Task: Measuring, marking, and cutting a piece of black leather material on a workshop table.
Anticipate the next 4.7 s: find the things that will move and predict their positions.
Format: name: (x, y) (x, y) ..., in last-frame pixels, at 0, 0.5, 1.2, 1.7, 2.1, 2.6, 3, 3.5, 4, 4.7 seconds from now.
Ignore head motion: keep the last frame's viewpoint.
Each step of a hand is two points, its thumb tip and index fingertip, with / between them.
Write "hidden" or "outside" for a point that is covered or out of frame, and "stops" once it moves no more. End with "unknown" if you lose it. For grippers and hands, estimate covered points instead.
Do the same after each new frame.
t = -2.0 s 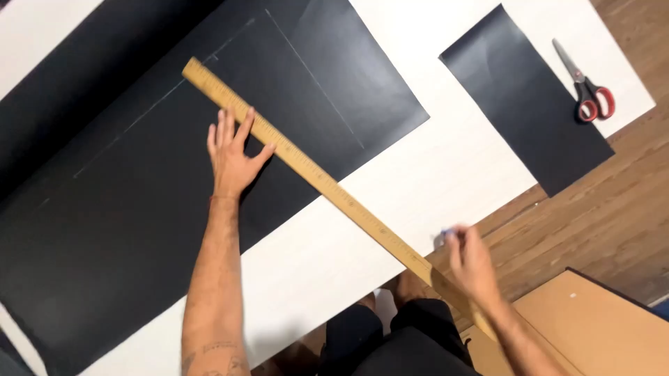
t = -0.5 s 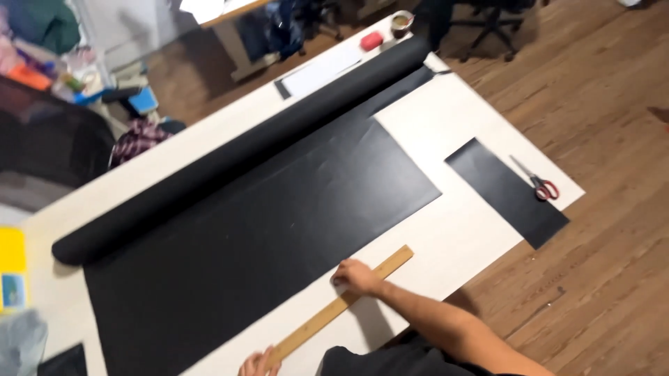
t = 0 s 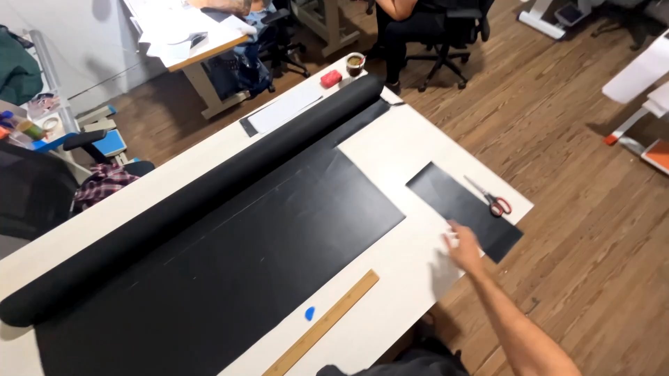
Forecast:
long wooden ruler: (305, 343) (329, 314) outside stops
red and black scissors: (490, 198) (484, 202) (497, 203) (404, 268) (395, 262) (389, 258) (384, 254) stops
right hand: (442, 236)/(448, 222) (496, 210)/(500, 210) (502, 206)/(508, 211) (396, 265)/(410, 294) (391, 269)/(406, 287) (386, 266)/(401, 281) (380, 263)/(397, 277) stops

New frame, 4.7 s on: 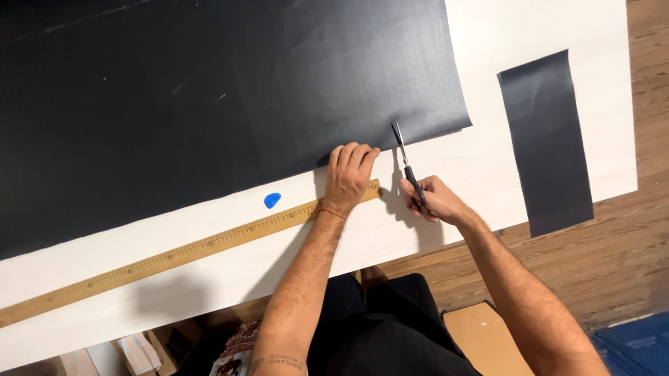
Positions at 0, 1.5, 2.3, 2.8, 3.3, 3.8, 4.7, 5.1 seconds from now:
red and black scissors: (409, 170) (401, 157) (399, 145) (397, 136) (393, 126) (390, 115) (388, 104) (386, 96)
right hand: (397, 181)/(410, 208) (389, 169)/(407, 195) (386, 153)/(402, 184) (383, 144)/(400, 175) (378, 130)/(395, 163) (376, 120)/(399, 151) (374, 112)/(396, 143) (373, 103)/(393, 137)

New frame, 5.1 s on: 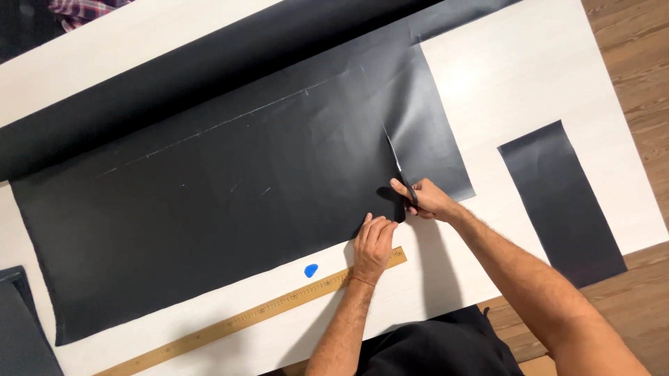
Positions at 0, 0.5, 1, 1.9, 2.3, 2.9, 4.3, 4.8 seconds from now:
red and black scissors: (401, 174) (397, 165) (396, 158) (391, 151) (389, 146) (386, 132) (376, 115) (374, 106)
right hand: (390, 182)/(411, 207) (387, 171)/(404, 198) (383, 163)/(401, 192) (379, 156)/(396, 183) (376, 150)/(393, 177) (373, 136)/(390, 165) (363, 119)/(384, 146) (360, 110)/(378, 137)

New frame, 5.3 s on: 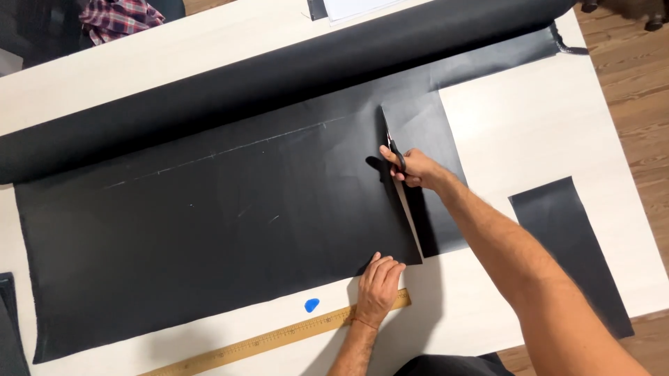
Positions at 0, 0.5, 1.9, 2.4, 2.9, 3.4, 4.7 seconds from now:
red and black scissors: (392, 144) (510, 300) (641, 94) (479, 59) (470, 58) (473, 54) (458, 60)
left hand: (399, 264)/(402, 266) (421, 279)/(401, 272) (492, 239)/(493, 242) (486, 224)/(473, 240) (479, 214)/(458, 225) stops
right hand: (378, 148)/(395, 174) (497, 329)/(523, 328) (643, 98)/(654, 110) (487, 63)/(500, 65) (478, 66)/(490, 62) (479, 65)/(490, 58) (465, 74)/(472, 65)

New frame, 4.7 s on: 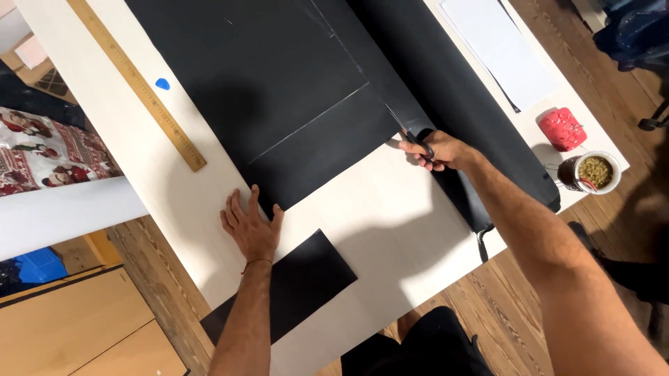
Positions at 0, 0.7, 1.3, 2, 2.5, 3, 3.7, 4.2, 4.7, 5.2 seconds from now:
long wooden ruler: (136, 81) (136, 81) (136, 81) (136, 81) (136, 81) (136, 81) (136, 81) (136, 81) (136, 81) (48, 25)
red and black scissors: (410, 137) (402, 125) (396, 118) (393, 115) (428, 185) (451, 293) (422, 230) (411, 239) stops
black leather strip: (324, 148) (324, 148) (324, 148) (324, 148) (313, 156) (300, 184) (302, 269) stops
left hand: (274, 206)/(255, 188) (274, 205)/(253, 188) (273, 206)/(253, 188) (273, 207)/(253, 188) (268, 203)/(229, 197) (239, 235)/(239, 232) (201, 361)/(175, 345) outside (47, 279)/(37, 254) (47, 37)/(63, 27)
right hand: (397, 147)/(414, 156) (390, 134)/(407, 146) (382, 127)/(401, 139) (377, 124)/(395, 135) (417, 201)/(431, 215) (440, 326)/(443, 307) (439, 243)/(442, 248) (232, 332)/(246, 320) (168, 227)/(188, 208) (167, 165)/(178, 147)

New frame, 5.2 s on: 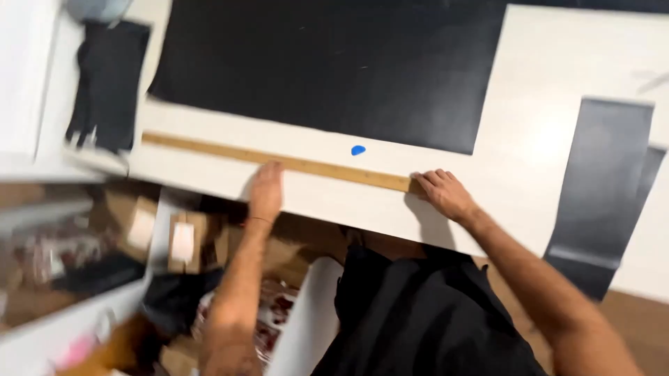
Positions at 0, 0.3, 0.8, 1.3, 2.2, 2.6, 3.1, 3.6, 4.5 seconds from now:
long wooden ruler: (287, 164) (347, 199) (506, 195) (548, 164) (530, 153) (527, 153) (511, 154) (488, 140) (535, 143)
left hand: (277, 181)/(280, 165) (247, 166)/(249, 173) (421, 182)/(430, 166) (460, 168)/(456, 148) (464, 182)/(452, 140) (464, 182)/(456, 143) (462, 183)/(455, 143) (460, 178)/(452, 141) (461, 174)/(458, 140)
right hand: (420, 197)/(417, 177) (507, 254)/(500, 224) (523, 221)/(509, 189) (597, 181)/(590, 158) (580, 175)/(566, 161) (581, 174)/(562, 162) (583, 173)/(564, 166) unknown

